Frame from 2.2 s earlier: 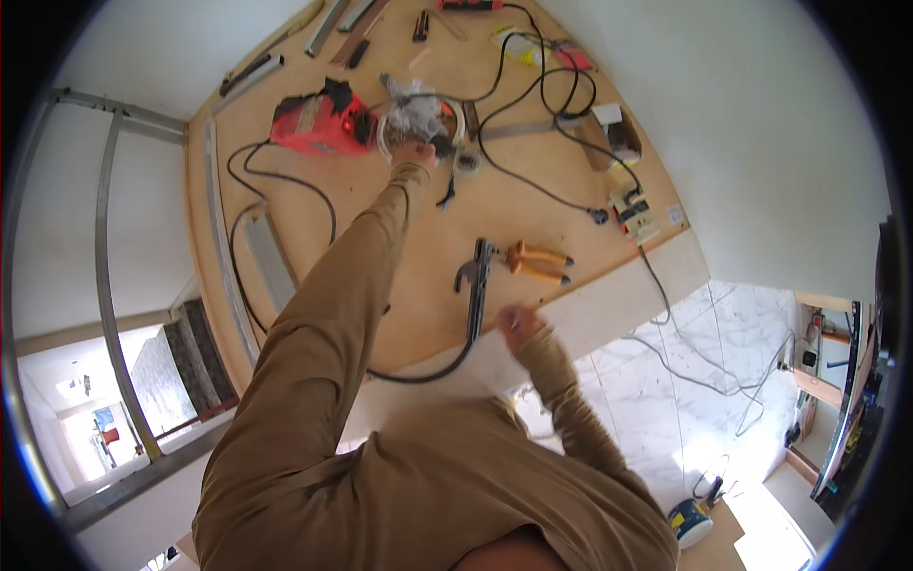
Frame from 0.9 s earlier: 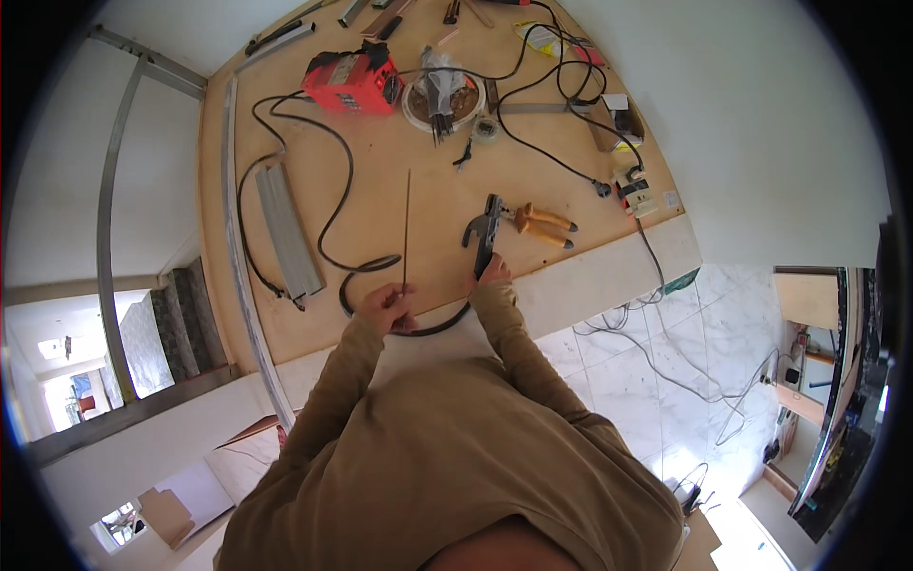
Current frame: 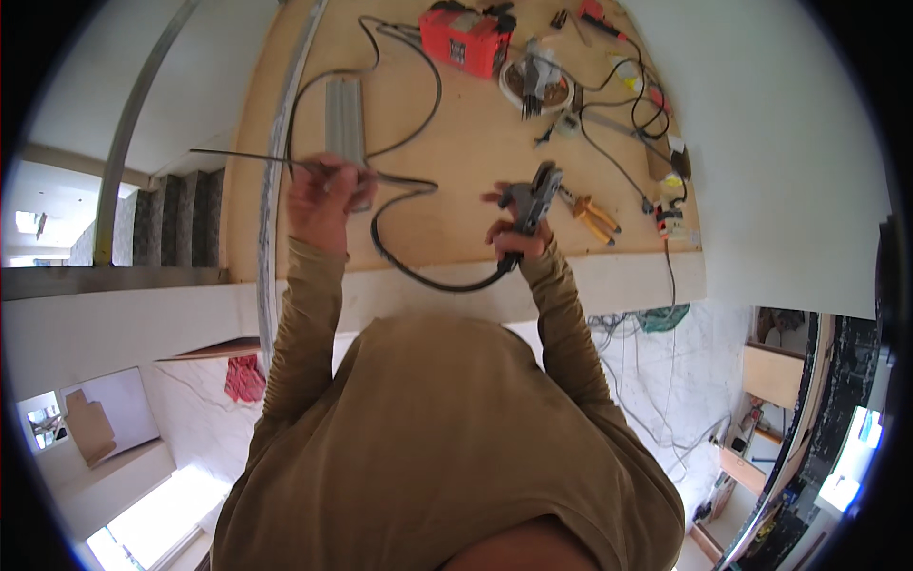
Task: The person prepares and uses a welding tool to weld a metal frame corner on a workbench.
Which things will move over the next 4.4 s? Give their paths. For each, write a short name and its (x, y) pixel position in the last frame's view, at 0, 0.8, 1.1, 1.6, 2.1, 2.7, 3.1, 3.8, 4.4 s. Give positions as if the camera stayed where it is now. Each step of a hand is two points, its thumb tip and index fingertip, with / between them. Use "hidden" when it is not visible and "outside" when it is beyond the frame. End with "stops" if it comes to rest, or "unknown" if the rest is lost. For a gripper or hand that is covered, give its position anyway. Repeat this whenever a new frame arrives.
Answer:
black electrode holder: (532, 207) (530, 162) (481, 178) (439, 231) (437, 235) (425, 240) (506, 237) (566, 276) (491, 228)
thin welding rod: (285, 160) (353, 133) (319, 169) (304, 223) (299, 230) (284, 234) (456, 192) (547, 170) (462, 127)
ground clamp with black cable: (324, 211) (324, 211) (324, 211) (324, 211) (324, 211) (324, 211) (324, 211) (328, 227) (236, 255)
long square metal tube: (268, 186) (268, 186) (268, 186) (268, 186) (268, 186) (268, 186) (268, 186) (268, 186) (279, 161)
left hand: (347, 173)/(343, 164) (394, 132)/(388, 118) (330, 170)/(331, 157) (293, 227)/(299, 212) (287, 234)/(289, 218) (288, 234)/(291, 225) (333, 217)/(346, 218) (326, 202)/(315, 188) (294, 242)/(270, 225)
right hand: (502, 237)/(502, 192) (489, 202)/(484, 178) (472, 195)/(482, 162) (451, 227)/(460, 183) (450, 242)/(457, 186) (437, 262)/(440, 205) (475, 263)/(490, 267) (536, 311)/(543, 316) (458, 257)/(468, 264)

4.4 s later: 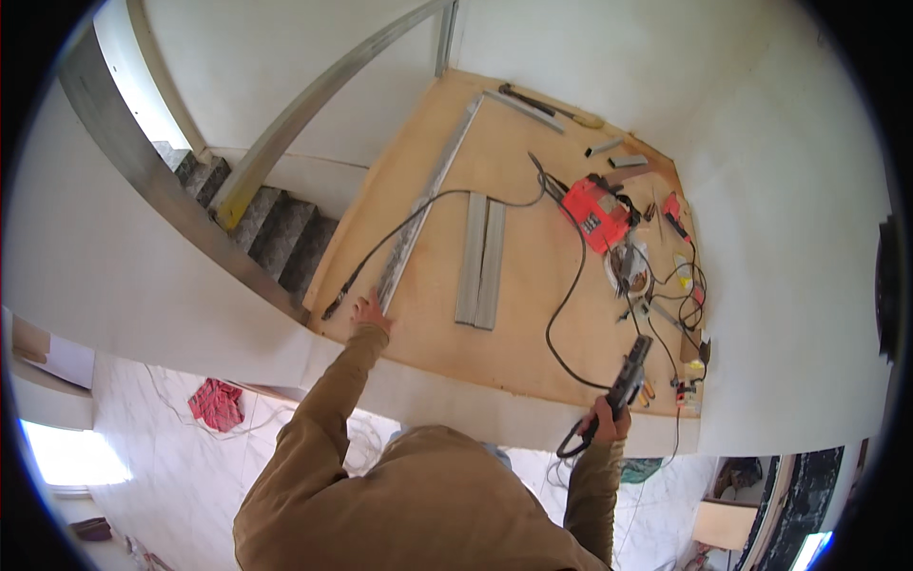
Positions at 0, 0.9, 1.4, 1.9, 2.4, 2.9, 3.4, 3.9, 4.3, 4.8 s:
black electrode holder: (626, 380) (557, 362) (570, 374) (567, 379) (562, 411) (548, 425) (529, 426) (542, 440) (527, 438) (500, 439)
thin welding rod: (632, 307) (520, 298) (549, 304) (541, 312) (535, 319) (528, 326) (505, 332) (507, 341) (491, 340) (460, 331)
long square metal tube: (411, 236) (230, 516) (162, 540) (120, 550) (125, 418) (144, 371) (129, 406) (119, 384) (85, 375) (76, 335)
left hand: (387, 316)/(368, 288) outside/(154, 545) unknown
right hand: (601, 395)/(600, 400) (543, 390)/(546, 389) (549, 395)/(553, 394) (543, 393)/(550, 397) (534, 428)/(539, 422) (520, 444)/(530, 435) (506, 448)/(517, 439) (521, 461)/(529, 452) (512, 460)/(518, 454) (482, 459)/(496, 452)

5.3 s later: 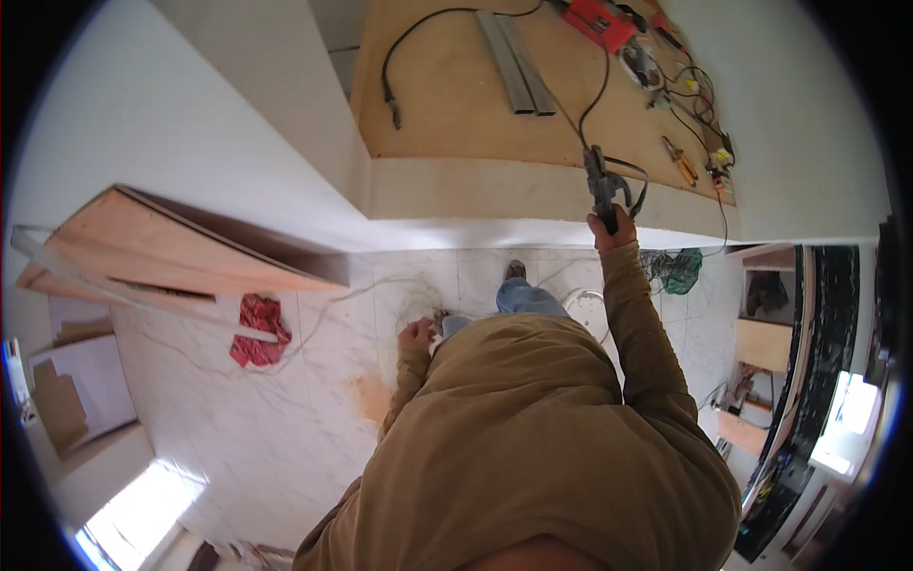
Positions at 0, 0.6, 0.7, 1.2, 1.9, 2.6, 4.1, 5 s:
black electrode holder: (601, 190) (574, 129) (578, 125) (619, 116) (620, 98) (598, 99) (490, 40) (471, 39)
thin welding rod: (558, 104) (492, 63) (497, 60) (535, 50) (525, 32) (502, 51) (418, 48) (396, 53)
ground clamp with black cable: (394, 111) (394, 111) (394, 111) (369, 79) (393, 124) (375, 140) (357, 125) (355, 132)
left hand: (426, 318)/(431, 321) (459, 161)/(459, 159) (459, 141)/(458, 139) (384, 84)/(368, 81) (423, 116)/(422, 103) (391, 118)/(389, 136) (369, 99)/(370, 109) (367, 116)/(362, 117)
right hand: (591, 216)/(597, 211) (579, 161)/(580, 156) (583, 159)/(583, 154) (620, 141)/(617, 139) (621, 127)/(617, 124) (614, 126)/(609, 121) (512, 44)/(508, 51) (496, 44)/(489, 46)

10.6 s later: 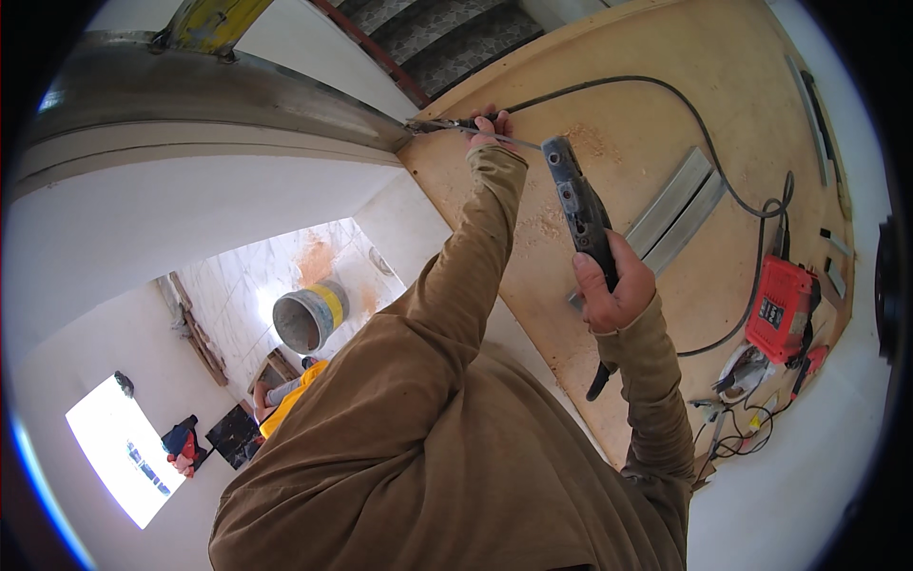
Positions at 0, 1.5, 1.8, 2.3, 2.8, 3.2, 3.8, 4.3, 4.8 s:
black electrode holder: (582, 211) (592, 204) (599, 201) (587, 203) (567, 213) (575, 205) (556, 224) (563, 213) (557, 211)
thin welding rod: (478, 133) (487, 131) (502, 123) (478, 132) (464, 136) (463, 128) (446, 138) stops
right hand: (579, 257)/(586, 245) (590, 244)/(591, 251) (597, 240)/(597, 249) (591, 240)/(592, 249) (577, 258)/(587, 236) (579, 256)/(590, 232) (566, 280)/(582, 239) (568, 264)/(582, 232) (566, 261)/(581, 231)

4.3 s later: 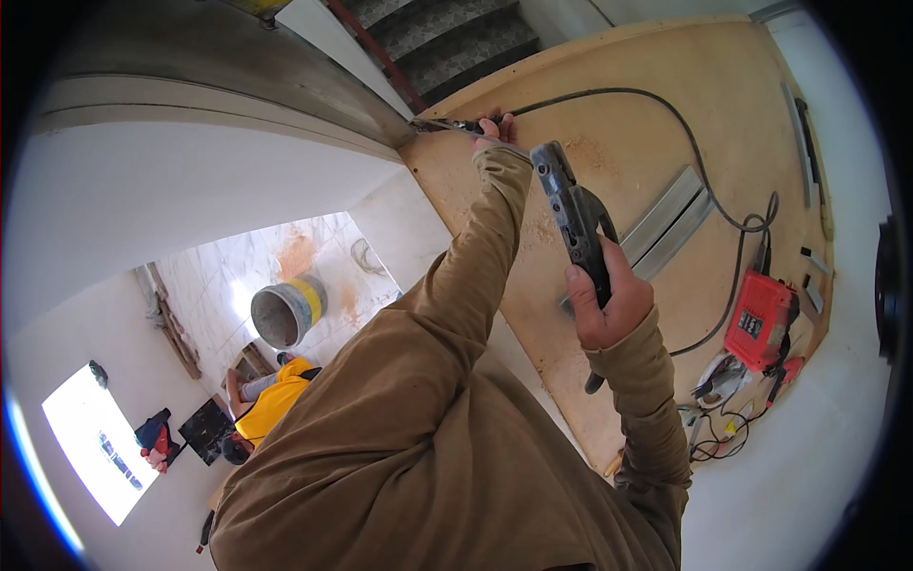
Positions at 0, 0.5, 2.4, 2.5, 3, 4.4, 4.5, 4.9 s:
left hand: (481, 117)/(478, 116) (480, 116)/(479, 115) (481, 92)/(484, 97) (481, 88)/(480, 99) (480, 96)/(475, 100) stops

